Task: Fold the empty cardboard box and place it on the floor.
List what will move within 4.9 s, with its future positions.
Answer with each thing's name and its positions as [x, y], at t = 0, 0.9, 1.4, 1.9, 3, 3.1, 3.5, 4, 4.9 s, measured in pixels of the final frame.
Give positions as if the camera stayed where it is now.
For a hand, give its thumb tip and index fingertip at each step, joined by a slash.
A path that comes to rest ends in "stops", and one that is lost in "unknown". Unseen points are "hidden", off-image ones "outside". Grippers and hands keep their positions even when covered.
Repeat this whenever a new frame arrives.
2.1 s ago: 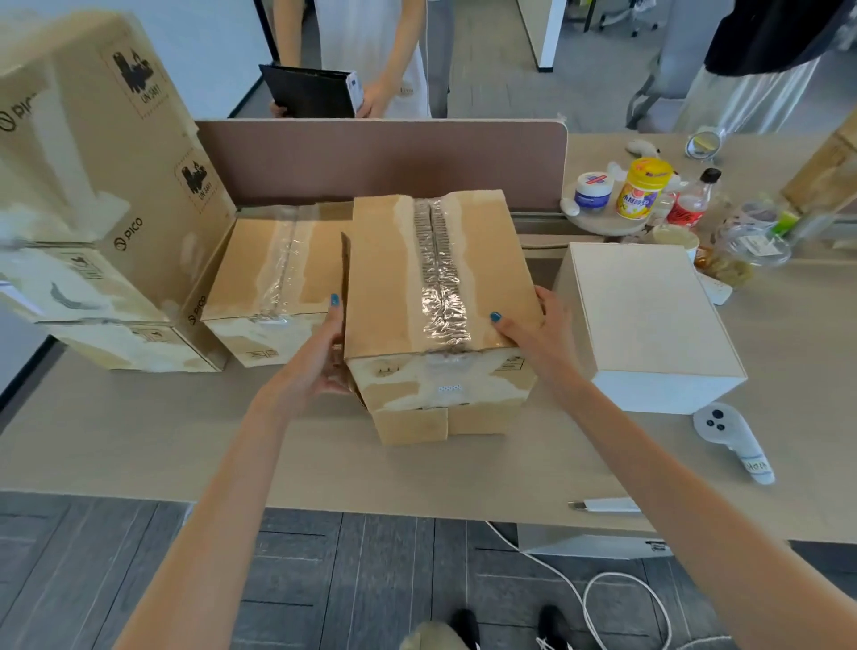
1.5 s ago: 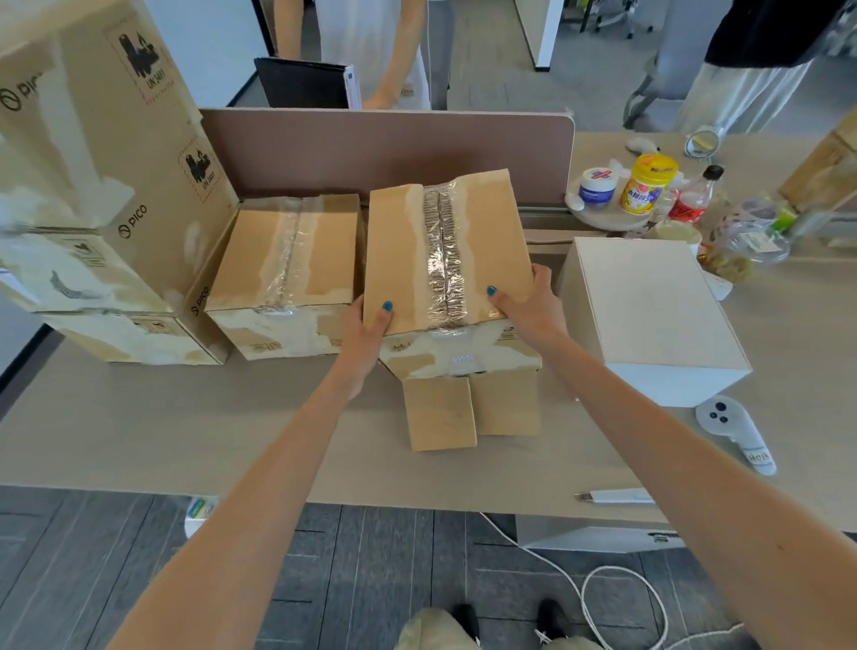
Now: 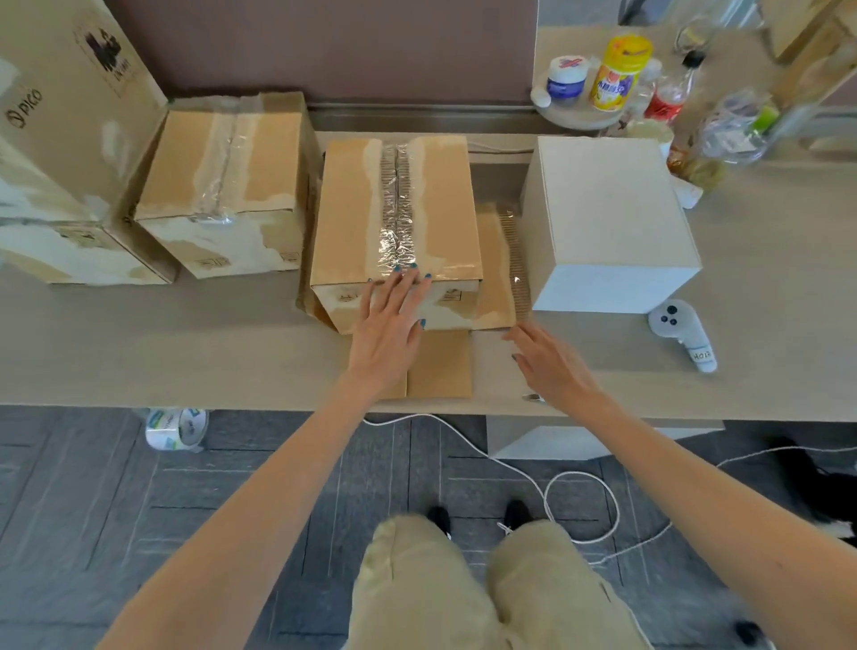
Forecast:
white utility knife: [536, 398] [500, 356] [410, 311] [392, 298] [406, 291] [416, 295] [416, 286] [408, 200] [404, 114]
left hand: [414, 321]/[423, 275] [391, 320]/[408, 274] [356, 286]/[366, 254] [353, 280]/[360, 252] [353, 274]/[356, 260] [352, 274]/[356, 260] [351, 277]/[359, 256] [370, 224]/[374, 207] [383, 151]/[375, 137]
right hand: [522, 356]/[509, 339] [499, 360]/[494, 346] [422, 319]/[423, 311] [407, 305]/[409, 303] [429, 310]/[427, 297] [438, 310]/[437, 299] [427, 292]/[433, 290] [415, 212]/[422, 210] [421, 118]/[412, 126]

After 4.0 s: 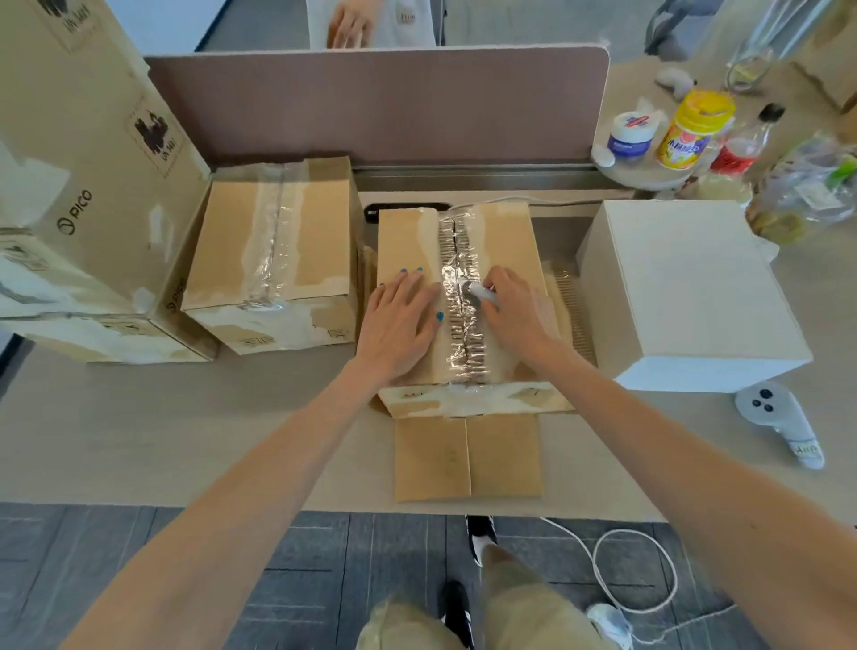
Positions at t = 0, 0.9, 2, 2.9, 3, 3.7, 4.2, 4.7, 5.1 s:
brown cardboard box with torn tape seam: [465, 319] [461, 310] [455, 324] [461, 308] [462, 308] [467, 305] [467, 307] [464, 308] [463, 302]
white utility knife: [482, 292] [462, 188] [475, 200] [484, 183] [480, 185] [461, 205] [456, 222] [456, 262] [460, 268]
left hand: [435, 312]/[435, 287] [438, 220]/[429, 205] [442, 235]/[437, 218] [430, 207]/[434, 203] [430, 206]/[434, 202] [431, 204]/[432, 202] [421, 203]/[430, 204] [425, 204]/[434, 199] [427, 289]/[431, 266]
right hand: [483, 295]/[490, 293] [477, 183]/[467, 190] [478, 198]/[472, 204] [495, 203]/[487, 201] [487, 209]/[483, 204] [480, 212]/[473, 216] [469, 234]/[469, 218] [469, 271]/[468, 260] [474, 278]/[470, 267]

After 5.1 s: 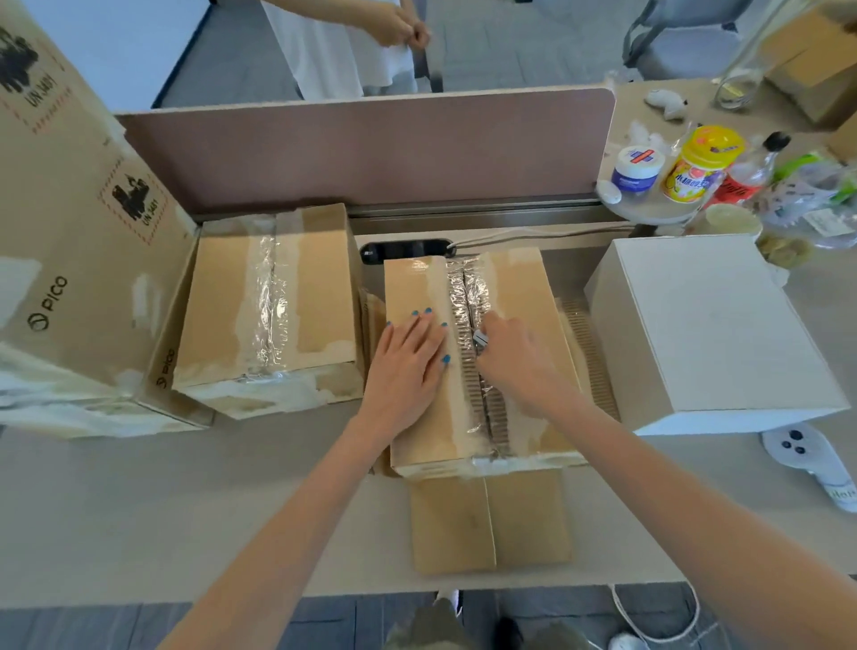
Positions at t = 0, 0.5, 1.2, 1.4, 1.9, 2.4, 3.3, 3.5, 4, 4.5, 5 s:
brown cardboard box with torn tape seam: [479, 366] [481, 379] [482, 396] [480, 398] [487, 405] [505, 413] [521, 415] [514, 411] [493, 396] stops
white utility knife: [479, 340] [488, 358] [508, 459] [508, 473] [584, 473] [661, 548] [676, 554] stops
left hand: [441, 356]/[441, 327] [469, 459]/[446, 397] [468, 462]/[447, 385] [466, 461]/[446, 385] [491, 488]/[480, 430] [537, 506]/[537, 456] [533, 502]/[537, 457] [514, 485]/[523, 444] [466, 464]/[441, 403] [432, 459]/[422, 415] [430, 457]/[423, 406]
right hand: [492, 347]/[487, 332] [494, 365]/[493, 360] [516, 471]/[514, 465] [520, 489]/[515, 470] [614, 487]/[597, 468] [681, 556]/[673, 546] [668, 534]/[666, 511] [630, 484]/[633, 467] [540, 460]/[545, 419] [546, 467]/[555, 423] [556, 433]/[559, 434]

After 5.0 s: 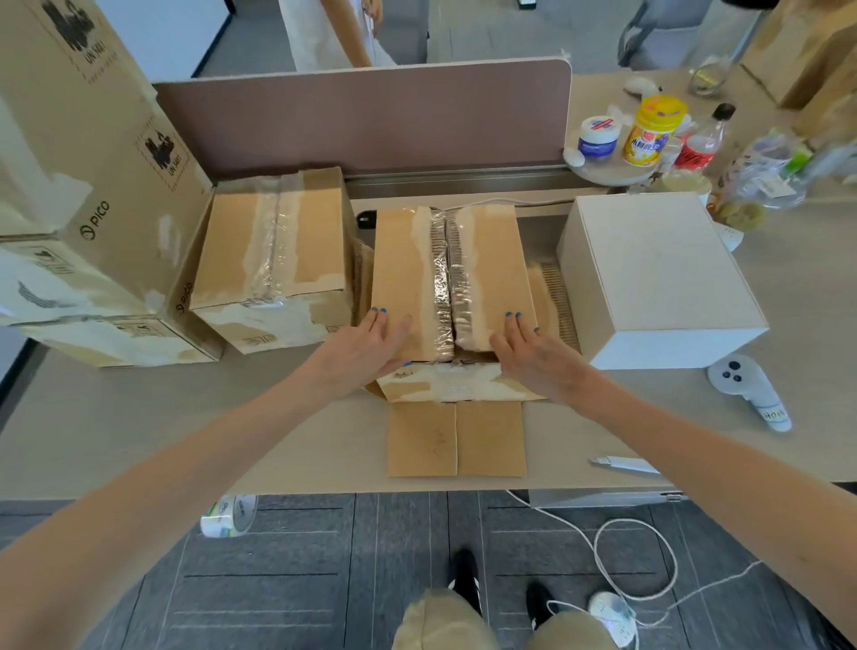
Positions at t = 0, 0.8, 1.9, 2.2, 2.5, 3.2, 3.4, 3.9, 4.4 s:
brown cardboard box with torn tape seam: [453, 306] [450, 306] [454, 298] [450, 292] [441, 292] [419, 302] [426, 298] [450, 294] [440, 302]
left hand: [402, 358]/[397, 318] [414, 346]/[397, 318] [453, 240]/[417, 209] [445, 226]/[417, 200] [379, 191]/[381, 183] [401, 254]/[382, 217] [396, 258]/[381, 219] [384, 261]/[379, 220] [373, 272]/[368, 229]
right hand: [508, 339]/[512, 343] [500, 335]/[498, 327] [467, 253]/[481, 208] [468, 250]/[482, 208] [468, 252]/[480, 209] [451, 228]/[456, 205] [461, 192]/[460, 180] [527, 214]/[520, 182] [502, 289]/[491, 224]

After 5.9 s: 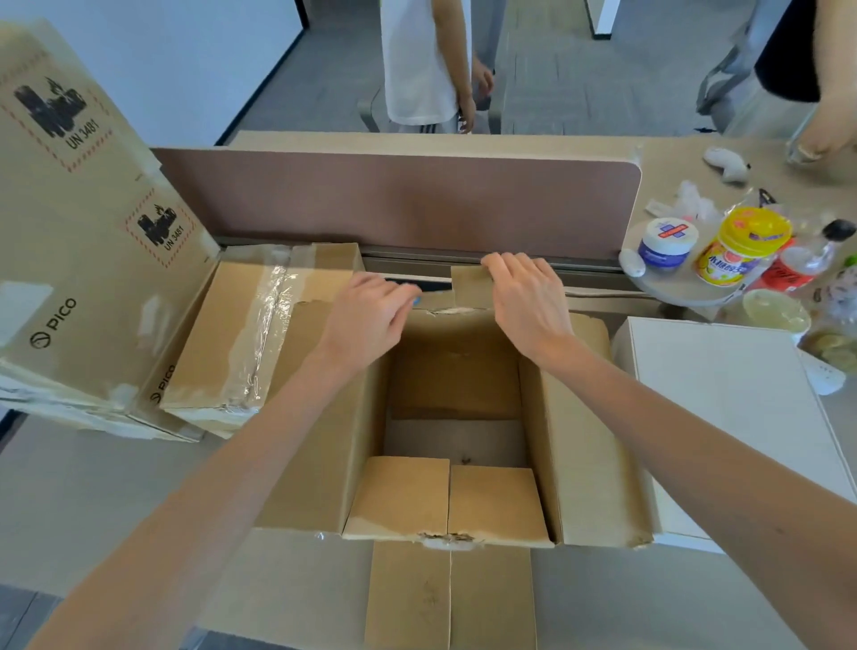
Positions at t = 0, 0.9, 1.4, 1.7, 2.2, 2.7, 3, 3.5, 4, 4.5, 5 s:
brown cardboard box with torn tape seam: [453, 418] [452, 426] [454, 428] [453, 433] [439, 502] [442, 517] [446, 492] [446, 478] [452, 492] [504, 506] [507, 497]
left hand: [408, 298]/[415, 291] [419, 331]/[416, 296] [434, 435]/[423, 419] [434, 458]/[416, 453] [378, 467]/[403, 456] [352, 578]/[374, 547] [356, 572]/[347, 491] [356, 563]/[323, 487] [358, 552]/[297, 476] [375, 499]/[308, 423] [390, 467]/[351, 395]
right hand: [505, 280]/[489, 262] [491, 342]/[487, 304] [486, 443]/[477, 421] [475, 463]/[484, 463] [475, 477]/[476, 480] [484, 590]/[480, 554] [490, 571]/[483, 530] [472, 561]/[471, 542] [488, 532]/[475, 543] [559, 490]/[545, 500] [566, 466]/[557, 463]

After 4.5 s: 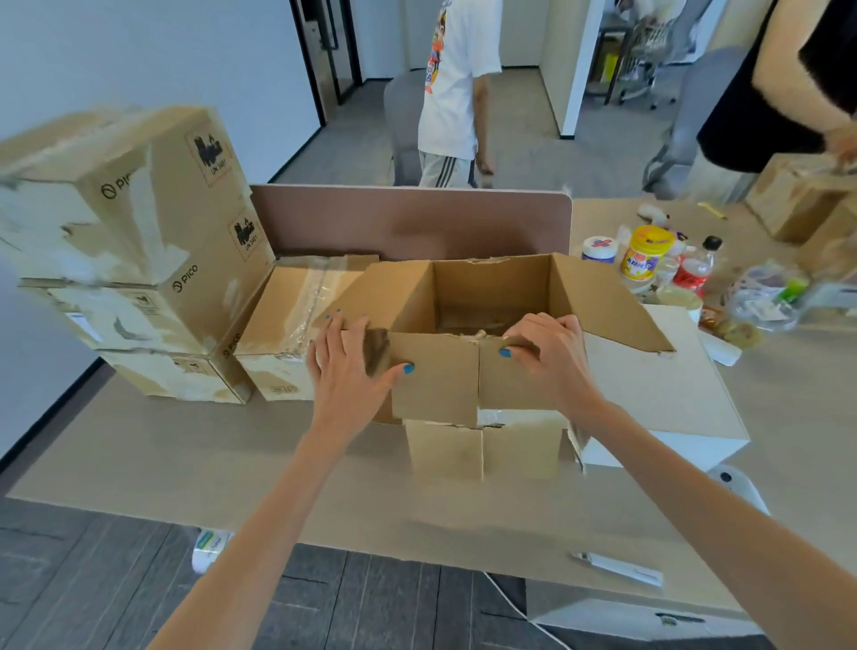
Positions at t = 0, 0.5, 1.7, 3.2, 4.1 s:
brown cardboard box with torn tape seam: [485, 359] [484, 326] [428, 240] [447, 296] [458, 366]
left hand: [404, 362]/[364, 317] [421, 307]/[398, 276] [353, 198]/[347, 153] outside [429, 240]/[438, 241]
right hand: [516, 346]/[508, 347] [514, 305]/[508, 296] [419, 154]/[424, 120] outside/[623, 1] [513, 247]/[515, 259]

